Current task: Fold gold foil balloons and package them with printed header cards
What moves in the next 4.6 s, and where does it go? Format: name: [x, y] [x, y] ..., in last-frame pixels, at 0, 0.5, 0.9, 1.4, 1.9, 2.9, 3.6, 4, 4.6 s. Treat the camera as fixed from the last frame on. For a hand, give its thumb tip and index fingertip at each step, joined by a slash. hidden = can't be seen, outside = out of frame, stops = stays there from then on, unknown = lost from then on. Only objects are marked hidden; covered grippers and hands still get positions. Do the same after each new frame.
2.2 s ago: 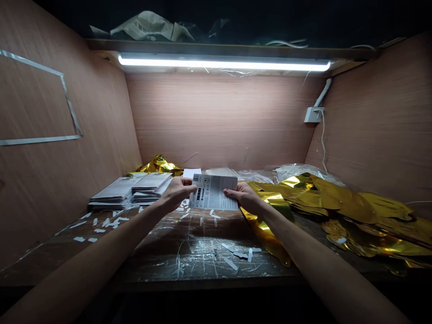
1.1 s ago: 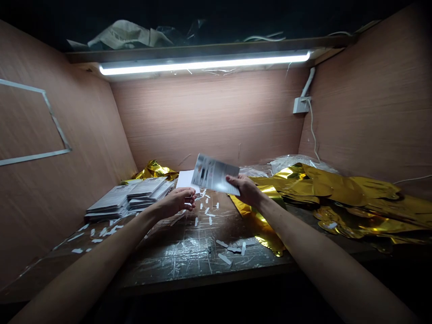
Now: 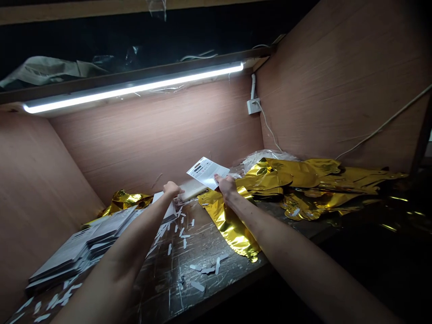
printed header card: [208, 173] [207, 178] [188, 207] [186, 213] [187, 202] [184, 200] [174, 200] [162, 204] [158, 206]
clear plastic sleeve: [189, 187] [177, 180] [154, 187] [147, 206] [147, 204] [150, 202] [149, 201] [155, 205] [158, 206]
left hand: [186, 184]/[182, 186] [172, 176]/[173, 178] [158, 200]/[158, 196] [157, 209]/[158, 209] [159, 210]/[163, 210] [160, 212]/[165, 211] [159, 211]/[160, 209] [155, 207]/[154, 206] [161, 208]/[160, 205]
right hand: [213, 174]/[214, 177] [209, 178]/[212, 181] [191, 203]/[199, 204] [191, 210]/[194, 210] [193, 200]/[198, 199] [193, 194]/[201, 199] [189, 201]/[198, 207] [177, 207]/[187, 214] [178, 206]/[186, 214]

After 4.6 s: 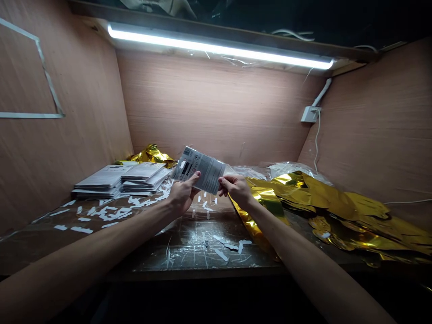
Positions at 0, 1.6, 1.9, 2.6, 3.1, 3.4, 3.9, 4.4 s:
printed header card: [200, 170] hidden [198, 193] [206, 183] [200, 181] [205, 191] [205, 196] [206, 189]
clear plastic sleeve: [200, 170] hidden [198, 192] [206, 181] [200, 179] [205, 189] [205, 194] [206, 188]
thin white straw: hidden hidden hidden [263, 147] [234, 163] [235, 169] stops
right hand: [219, 177]/[221, 188] [265, 173]/[261, 172] [263, 175]/[261, 172] [251, 157]/[256, 159] [220, 185]/[232, 177] [223, 191]/[234, 182] stops

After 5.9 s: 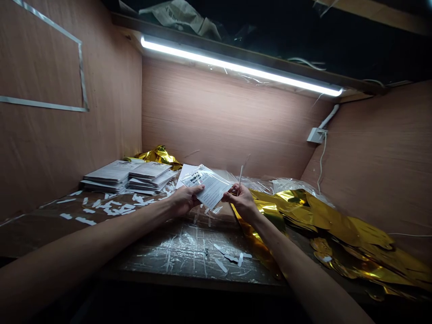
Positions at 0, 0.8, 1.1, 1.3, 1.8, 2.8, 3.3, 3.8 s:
printed header card: [207, 186] [206, 183] [198, 179] [197, 179] [197, 180] [196, 179] [198, 180] [207, 182]
clear plastic sleeve: [207, 185] [206, 183] [199, 179] [199, 179] [198, 180] [198, 180] [199, 181] [207, 182]
thin white straw: [240, 177] [239, 176] [227, 180] [220, 185] [220, 184] [224, 181] [223, 182] hidden
left hand: [204, 187]/[207, 184] [203, 184]/[205, 182] [192, 175]/[194, 175] [192, 175]/[193, 174] [194, 178]/[194, 177] [195, 179]/[194, 178] [198, 181]/[197, 179] [204, 186]/[206, 184]
right hand: [225, 194]/[236, 190] [225, 190]/[233, 191] [228, 186]/[227, 196] [226, 191]/[220, 192] [228, 190]/[223, 191] [231, 188]/[228, 184] [232, 187]/[225, 183] [228, 189]/[226, 183]

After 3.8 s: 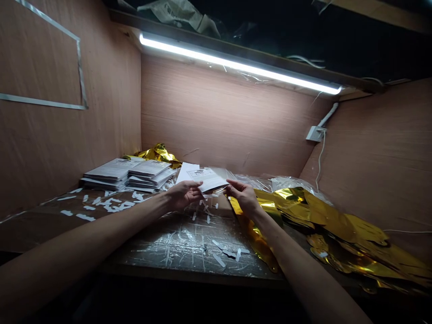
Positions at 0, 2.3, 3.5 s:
printed header card: [206, 180] [203, 201] [206, 210]
clear plastic sleeve: [206, 180] [203, 201] [206, 210]
left hand: [203, 184]/[205, 182] [206, 198]/[197, 200] [208, 227]/[209, 214]
right hand: [227, 187]/[225, 181] [221, 214]/[217, 217] [224, 215]/[219, 218]

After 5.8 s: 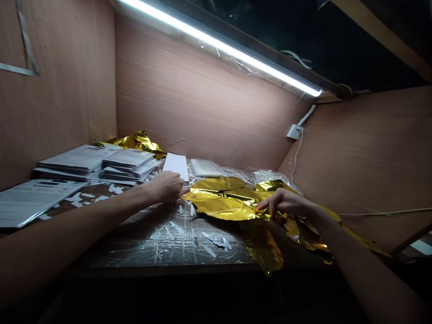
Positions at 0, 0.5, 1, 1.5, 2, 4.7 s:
gold foil balloon: [223, 202] [238, 164] [220, 191] [218, 193] [209, 182] [188, 207]
left hand: [193, 190]/[181, 194] [207, 200]/[208, 194] [192, 166]/[194, 163] [187, 164]/[191, 159] [172, 143]/[174, 140] [136, 196]/[144, 192]
right hand: [271, 211]/[273, 215] [262, 157]/[262, 156] [239, 230]/[251, 209] [225, 221]/[244, 197] [262, 224]/[248, 208] [215, 206]/[218, 203]

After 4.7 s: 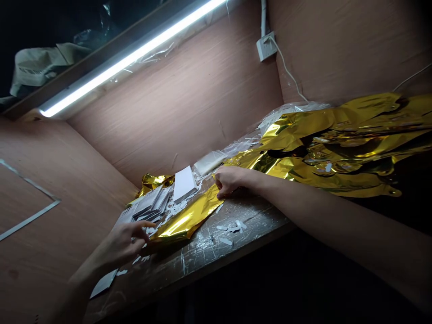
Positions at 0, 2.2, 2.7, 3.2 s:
gold foil balloon: [192, 216] [198, 212] [203, 210] [193, 214]
left hand: [147, 236]/[156, 226] [171, 248]/[182, 243] unknown
right hand: [221, 197]/[223, 191] [224, 195]/[223, 187] [226, 190]/[221, 174] [223, 193]/[220, 179]

